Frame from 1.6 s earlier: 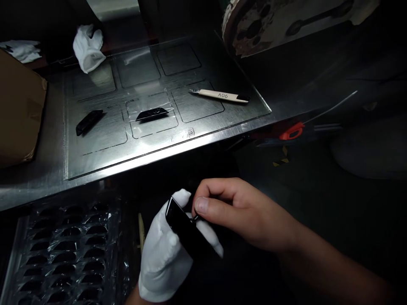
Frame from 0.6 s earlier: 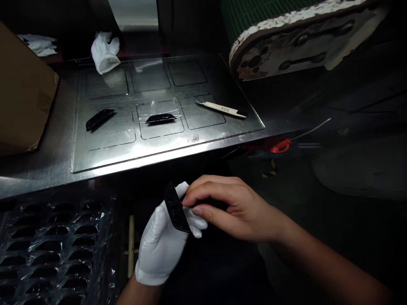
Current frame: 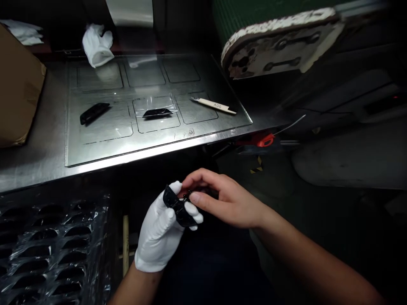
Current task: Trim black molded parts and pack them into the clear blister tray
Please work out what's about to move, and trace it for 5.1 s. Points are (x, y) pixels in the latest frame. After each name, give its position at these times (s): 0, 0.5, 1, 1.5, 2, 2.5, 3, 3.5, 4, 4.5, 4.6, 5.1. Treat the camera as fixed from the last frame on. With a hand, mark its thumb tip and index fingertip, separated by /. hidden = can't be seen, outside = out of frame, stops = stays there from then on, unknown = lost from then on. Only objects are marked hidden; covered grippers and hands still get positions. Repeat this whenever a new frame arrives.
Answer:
black molded part: (179, 208) (121, 234) (139, 219) (160, 203) (182, 186) (179, 191) (179, 195) (176, 193) (178, 196) (177, 201) (177, 201) (149, 192)
beige utility knife: (214, 105) (214, 105) (214, 105) (233, 96) (194, 176) (186, 184) (186, 191) (194, 189) (189, 173) (189, 170) (190, 171) (185, 182)
left hand: (172, 209)/(177, 186) (116, 228)/(127, 201) unknown
right hand: (189, 197)/(181, 188) (117, 229)/(129, 227) unknown

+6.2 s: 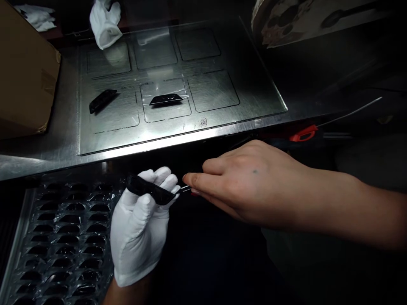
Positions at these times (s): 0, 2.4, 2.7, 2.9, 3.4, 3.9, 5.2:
black molded part: (151, 190) hidden hidden hidden (221, 164) (158, 164) (159, 84)
beige utility knife: (188, 188) hidden hidden (258, 85) (258, 85) (258, 85) (247, 75)

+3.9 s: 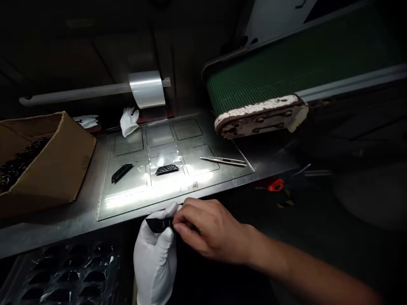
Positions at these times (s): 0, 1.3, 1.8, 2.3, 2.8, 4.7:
black molded part: (160, 225) (161, 157) (161, 157) (161, 157) (161, 157) (169, 154)
film-wrapped black molded part: (167, 169) (167, 169) (167, 169) (169, 165) (162, 240) hidden
beige utility knife: (225, 161) (218, 153) (217, 153) (215, 152) (221, 153) (221, 153)
left hand: (171, 222)/(168, 212) (152, 159)/(154, 156) (154, 166)/(154, 160) (163, 167)/(167, 165) (163, 236)/(164, 231) (162, 156)/(170, 157)
right hand: (176, 226)/(174, 227) (222, 154)/(218, 153) (166, 157)/(157, 159) (222, 158)/(216, 150) (179, 249)/(173, 247) (201, 236)/(196, 238)

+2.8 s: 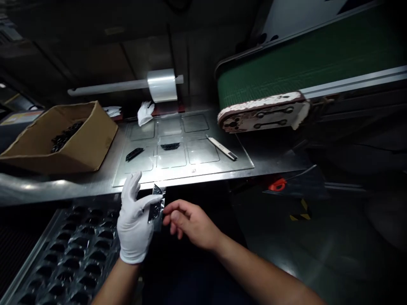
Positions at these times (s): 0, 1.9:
left hand: (157, 204)/(158, 199) (168, 145)/(175, 147)
right hand: (167, 213)/(164, 215) (196, 226)/(192, 226)

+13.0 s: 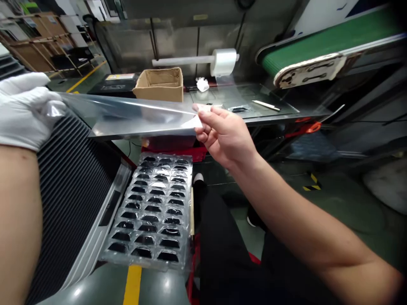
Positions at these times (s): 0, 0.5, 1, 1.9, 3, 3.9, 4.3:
clear plastic sheet: (130, 116) (111, 144) (150, 225) (151, 216) (159, 209) (147, 209) (148, 208)
right hand: (197, 108)/(198, 112) (201, 150)/(197, 144) (178, 285)/(182, 280) (183, 277)/(187, 273) (194, 259)/(194, 254) (132, 172)/(131, 173) (130, 176)/(129, 177)

